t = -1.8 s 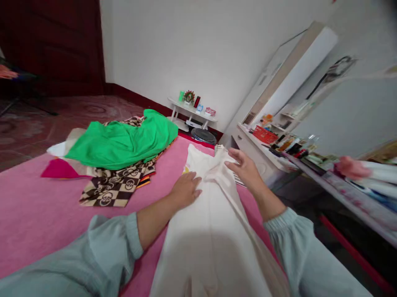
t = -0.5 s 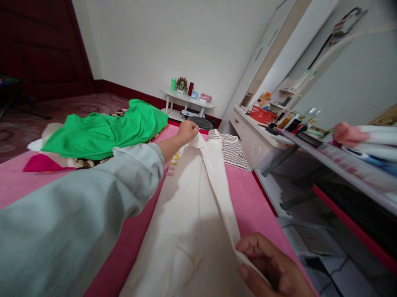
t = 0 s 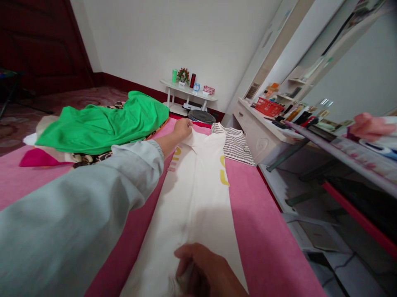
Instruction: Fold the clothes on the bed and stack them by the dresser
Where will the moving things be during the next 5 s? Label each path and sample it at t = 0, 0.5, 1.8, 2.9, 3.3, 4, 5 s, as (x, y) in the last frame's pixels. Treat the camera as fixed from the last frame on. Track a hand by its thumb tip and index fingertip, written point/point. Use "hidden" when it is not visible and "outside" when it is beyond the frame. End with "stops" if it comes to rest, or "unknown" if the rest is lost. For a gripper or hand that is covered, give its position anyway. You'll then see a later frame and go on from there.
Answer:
white printed T-shirt: (197, 201) (195, 214) (196, 193) (199, 184) (200, 178) (192, 175) (198, 176)
left hand: (189, 128)/(192, 125) (200, 208)/(208, 202) unknown
right hand: outside/(177, 264) outside (215, 280)/(210, 283) (206, 135)/(204, 134) (194, 130)/(191, 128) (190, 128)/(192, 129) unknown

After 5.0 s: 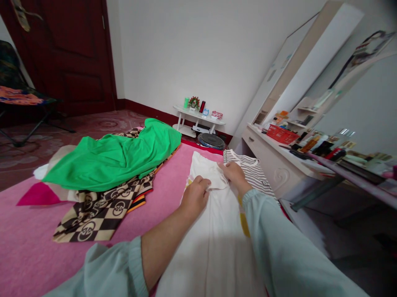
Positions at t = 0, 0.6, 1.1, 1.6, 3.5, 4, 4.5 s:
left hand: (206, 193)/(212, 187) (203, 191)/(204, 189) (201, 184)/(199, 186) (198, 186)/(199, 184) (191, 190)/(187, 187) (194, 190)/(196, 179) (193, 192)/(198, 179)

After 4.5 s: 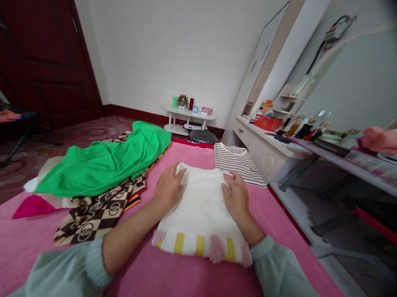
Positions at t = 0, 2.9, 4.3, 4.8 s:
white printed T-shirt: (202, 210) (202, 220) (197, 227) (201, 230)
left hand: (185, 185)/(188, 172) outside/(247, 273) (171, 198)/(179, 191) (188, 195)/(186, 195)
right hand: (224, 184)/(223, 174) (254, 207)/(255, 197) (197, 185)/(196, 186) (203, 203)/(203, 184)

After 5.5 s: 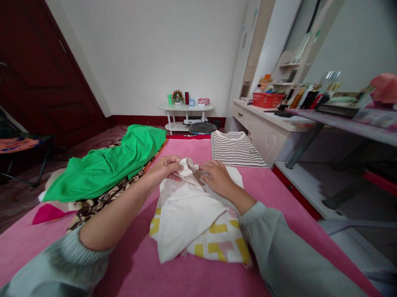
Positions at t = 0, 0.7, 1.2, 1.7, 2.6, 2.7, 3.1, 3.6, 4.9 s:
white printed T-shirt: (197, 214) (198, 214) (199, 211) (199, 212) (198, 213) (198, 212) (194, 202) (197, 204) (207, 214)
left hand: (185, 168)/(181, 168) (197, 177)/(196, 171) (189, 180)/(188, 180) (185, 182)/(186, 181) (195, 182)/(199, 184) (191, 179)/(197, 182) (163, 169)/(169, 159) (157, 178)/(163, 174) (166, 239)/(177, 225)
right hand: (203, 176)/(197, 170) (209, 169)/(205, 162) (209, 173)/(201, 163) (196, 157)/(193, 161) (197, 156)/(193, 153) (196, 166)/(191, 167) (197, 241)/(177, 209) (194, 213)/(182, 207) (245, 263)/(246, 219)

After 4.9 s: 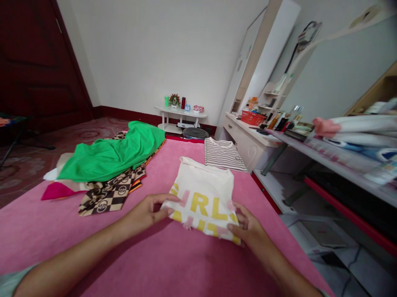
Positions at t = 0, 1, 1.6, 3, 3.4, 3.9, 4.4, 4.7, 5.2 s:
white printed T-shirt: (205, 196) (203, 210) (202, 212) (198, 210) (203, 209) (207, 202) (214, 205) (235, 156) (224, 149)
left hand: (175, 211)/(180, 204) (183, 163)/(182, 163) (193, 193)/(195, 175) (175, 232)/(168, 223) (177, 227)/(180, 212) (211, 239)/(225, 231) (194, 177)/(199, 179) (188, 176)/(186, 168) (189, 177)/(187, 169)
right hand: (229, 224)/(230, 202) (231, 170)/(230, 170) (214, 185)/(213, 173) (179, 185)/(183, 188) (226, 199)/(234, 199) (196, 193)/(203, 179) (209, 181)/(209, 179) (230, 143)/(230, 140) (228, 145)/(234, 148)

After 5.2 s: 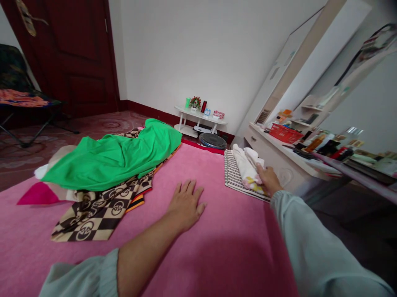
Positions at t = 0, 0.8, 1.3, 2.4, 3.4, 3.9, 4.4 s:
green shirt: (115, 158) (115, 158) (115, 158) (115, 158) (115, 158) (125, 158) hidden
left hand: (205, 203)/(203, 189) (205, 203)/(203, 189) (205, 204)/(203, 189) (193, 244)/(191, 216) (90, 151)/(78, 126) (106, 132)/(107, 129) unknown
right hand: (257, 165)/(263, 169) (253, 173)/(258, 165) (239, 174)/(240, 168) unknown

